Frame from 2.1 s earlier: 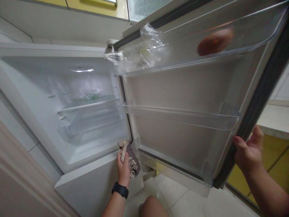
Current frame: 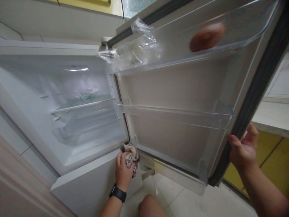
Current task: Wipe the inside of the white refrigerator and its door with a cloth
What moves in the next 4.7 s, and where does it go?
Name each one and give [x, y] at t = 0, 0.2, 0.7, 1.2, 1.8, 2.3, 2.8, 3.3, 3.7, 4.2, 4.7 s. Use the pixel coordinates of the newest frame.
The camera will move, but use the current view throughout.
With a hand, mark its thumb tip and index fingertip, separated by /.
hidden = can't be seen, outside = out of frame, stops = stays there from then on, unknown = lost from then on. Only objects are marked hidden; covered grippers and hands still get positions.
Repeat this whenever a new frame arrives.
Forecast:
grey and beige cloth: [131, 157] [129, 156] [118, 155] [127, 158] [137, 167] [145, 163] [142, 161] [129, 155] [131, 155] [155, 172] [129, 157]
left hand: [131, 160]/[129, 153] [127, 157]/[125, 149] [119, 152]/[112, 150] [128, 154]/[120, 148] [135, 162]/[130, 155] [145, 169]/[139, 158] [143, 166]/[138, 157] [130, 157]/[124, 149] [133, 158]/[126, 149] [155, 180]/[151, 166] [129, 154]/[123, 147]

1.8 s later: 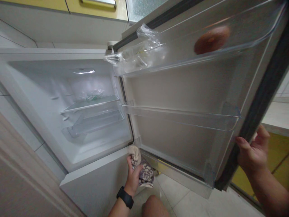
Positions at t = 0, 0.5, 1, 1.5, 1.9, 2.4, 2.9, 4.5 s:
grey and beige cloth: [141, 167] [149, 164] [146, 162] [133, 156] [136, 156] [160, 173] [133, 157] [182, 183]
white refrigerator door: [182, 108] [181, 108] [181, 109] [180, 108] [180, 109] [181, 108] [181, 108] [172, 106]
left hand: [139, 163]/[134, 155] [149, 169]/[143, 159] [147, 167]/[142, 157] [134, 157]/[129, 149] [137, 158]/[131, 149] [159, 181]/[155, 167] [133, 154]/[127, 148] [180, 197]/[177, 178]

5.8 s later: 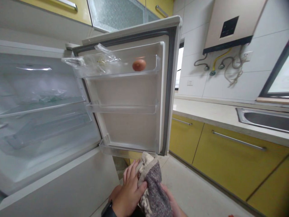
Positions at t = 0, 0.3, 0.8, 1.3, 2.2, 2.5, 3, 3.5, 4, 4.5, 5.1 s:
grey and beige cloth: [151, 184] [175, 156] [163, 157] [160, 168] [163, 157] [162, 155] [162, 152] [179, 136] [182, 96] [176, 144] [187, 51]
white refrigerator door: [126, 101] [126, 101] [127, 102] [125, 102] [124, 103] [124, 103] [123, 103] stops
left hand: [143, 181]/[142, 163] [135, 160]/[132, 146] [130, 160]/[133, 147] [128, 162]/[131, 149] [127, 163]/[131, 150] [127, 163]/[131, 150] [128, 163]/[131, 151] [127, 164]/[130, 151] [126, 164]/[130, 153] stops

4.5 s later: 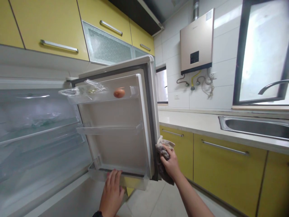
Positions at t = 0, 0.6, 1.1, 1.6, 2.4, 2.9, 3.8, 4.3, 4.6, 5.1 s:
grey and beige cloth: [164, 157] [158, 81] [156, 65] [159, 107] [165, 169] [159, 103] [158, 79] [159, 102] [160, 117] [160, 126]
left hand: [118, 185]/[122, 172] [117, 185]/[121, 173] [113, 189]/[117, 176] [115, 187]/[118, 176] [114, 189]/[116, 178] stops
right hand: [162, 154]/[161, 144] [153, 78]/[154, 69] [152, 59]/[153, 51] unknown

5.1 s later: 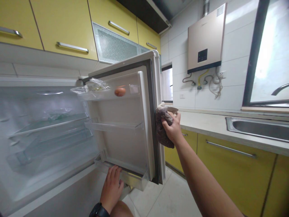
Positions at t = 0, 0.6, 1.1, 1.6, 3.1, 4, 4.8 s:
grey and beige cloth: [164, 124] [162, 123] [162, 131] [161, 135] [157, 131] [155, 121] [146, 108]
white refrigerator door: [118, 121] [117, 121] [118, 121] [118, 121] [123, 119] stops
left hand: [118, 179]/[121, 169] [117, 180]/[121, 171] [118, 180]/[121, 170] [118, 180]/[121, 170] [124, 176]/[127, 164] [123, 178]/[127, 164] [120, 182]/[124, 166]
right hand: [162, 120]/[163, 113] [158, 123]/[158, 110] [158, 131]/[158, 119] [161, 133]/[160, 124] [153, 126]/[152, 119] [153, 116]/[152, 109] [143, 107]/[139, 101]

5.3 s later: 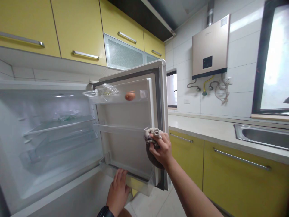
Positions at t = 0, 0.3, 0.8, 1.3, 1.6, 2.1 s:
grey and beige cloth: [154, 145] [153, 132] [175, 106] [168, 69] [170, 99] [173, 170]
left hand: [123, 186]/[127, 171] [123, 184]/[127, 171] [117, 189]/[122, 175] [118, 188]/[122, 176] [120, 188]/[124, 173] [122, 188]/[126, 171]
right hand: [152, 142]/[150, 133] [153, 127]/[152, 119] [171, 103]/[171, 93] [172, 54]/[168, 61] [168, 90]/[167, 84] [172, 163]/[173, 157]

